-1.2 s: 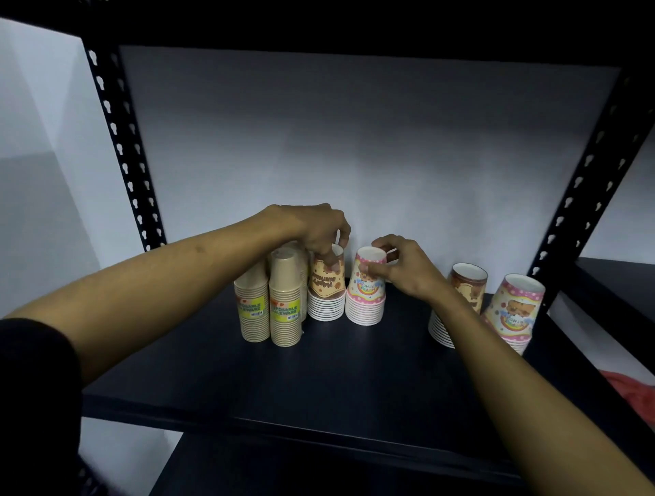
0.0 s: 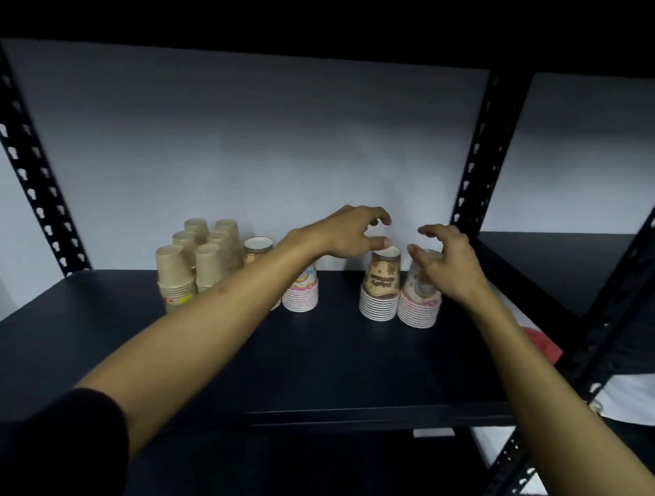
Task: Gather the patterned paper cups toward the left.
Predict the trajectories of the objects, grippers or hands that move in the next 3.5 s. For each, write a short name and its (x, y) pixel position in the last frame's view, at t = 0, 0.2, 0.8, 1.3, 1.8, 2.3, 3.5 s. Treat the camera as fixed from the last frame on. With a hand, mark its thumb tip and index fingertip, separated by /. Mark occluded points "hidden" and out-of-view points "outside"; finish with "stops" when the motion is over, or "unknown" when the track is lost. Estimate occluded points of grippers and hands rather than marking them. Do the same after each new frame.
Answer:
brown patterned paper cup stack: (381, 284) (381, 285) (349, 299) (293, 304) (268, 302) (261, 300) (260, 298)
pink patterned paper cup stack: (421, 291) (423, 291) (395, 302) (338, 305) (312, 302) (304, 300) (301, 298)
left hand: (391, 242)/(388, 224) (398, 265)/(396, 246) (363, 280)/(365, 250) (304, 283)/(308, 256) (274, 282)/(281, 259) (264, 280)/(273, 255) (263, 279)/(271, 254)
right hand: (411, 247)/(419, 231) (424, 274)/(425, 255) (393, 281)/(395, 254) (334, 279)/(336, 253) (306, 279)/(308, 254) (297, 278)/(302, 253) (297, 277)/(302, 251)

